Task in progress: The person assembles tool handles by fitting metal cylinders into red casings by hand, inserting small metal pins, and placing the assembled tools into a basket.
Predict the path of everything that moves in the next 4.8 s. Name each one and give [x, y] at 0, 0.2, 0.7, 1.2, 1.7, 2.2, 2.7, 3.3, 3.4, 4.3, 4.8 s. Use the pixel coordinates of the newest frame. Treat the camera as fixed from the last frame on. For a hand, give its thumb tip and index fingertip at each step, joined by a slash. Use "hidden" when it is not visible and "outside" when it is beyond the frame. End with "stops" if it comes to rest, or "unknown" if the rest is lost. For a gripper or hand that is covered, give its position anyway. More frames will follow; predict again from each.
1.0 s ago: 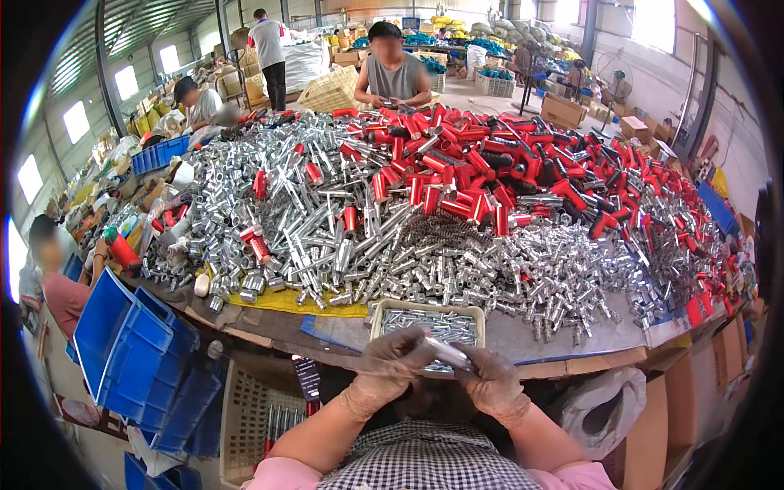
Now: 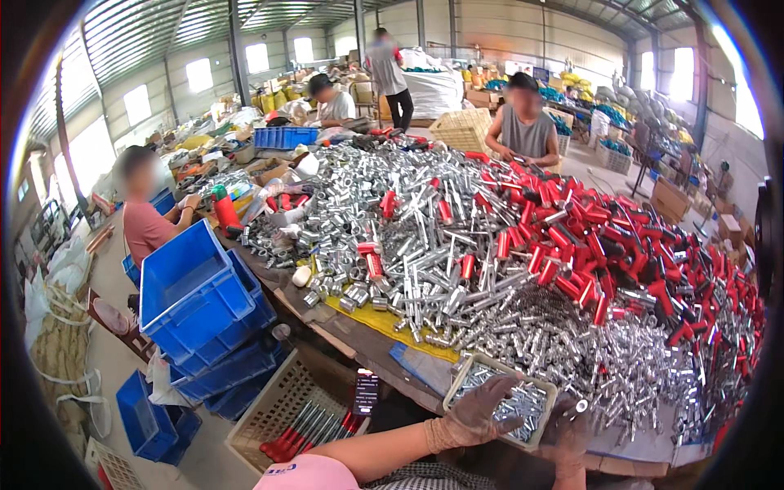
chrome cylindrical socket: [581, 407] hidden hidden hidden [587, 341] [572, 344] [571, 352] [568, 362] [562, 367] [557, 353] hidden
slim chrome metal shaft: hidden hidden hidden [439, 235] hidden hidden hidden [517, 370] [515, 371] [543, 409] [468, 371]
left hand: [517, 416]/[518, 371] [477, 345]/[456, 303] [402, 249]/[396, 249] [451, 265]/[443, 248] [536, 374]/[541, 364] [527, 375]/[527, 369] [521, 381]/[521, 374] [511, 376]/[502, 362] [504, 370]/[493, 357] [487, 362]/[489, 344] [483, 424]/[489, 414]
right hand: [554, 421]/[565, 404] [526, 421]/[544, 389] [498, 391]/[509, 368] [551, 410]/[561, 393] [567, 378]/[574, 359] [556, 372]/[552, 362] [557, 376]/[553, 368] [539, 384]/[549, 367] [538, 387]/[549, 369] [570, 390]/[567, 370] [544, 430]/[541, 414]

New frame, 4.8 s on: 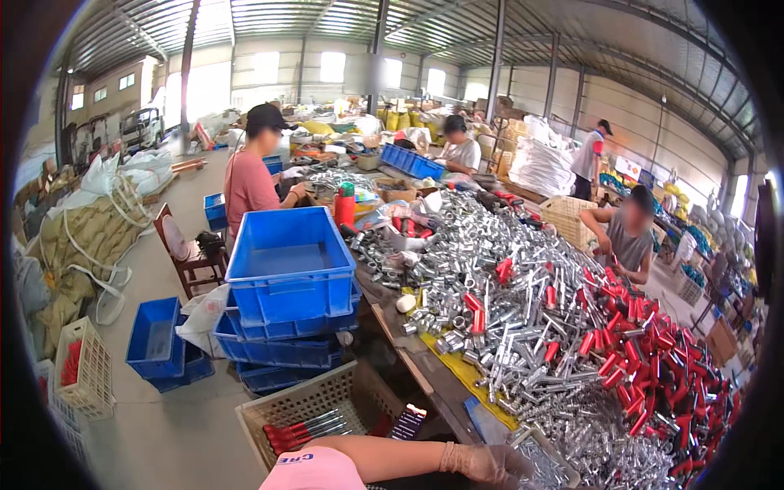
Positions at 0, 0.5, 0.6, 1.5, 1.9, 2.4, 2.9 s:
chrome cylindrical socket: hidden hidden hidden hidden outside outside [677, 431]
slim chrome metal shaft: [523, 439] [514, 444] [515, 445] [514, 445] [577, 441] [631, 429] [669, 415]
left hand: [518, 486]/[523, 480] outside outside outside outside/[532, 466] [554, 466]/[581, 447] [532, 476]/[541, 464]
right hand: outside outside/[534, 475] outside/[533, 479] outside/[521, 487] outside outside [672, 448]/[669, 447]

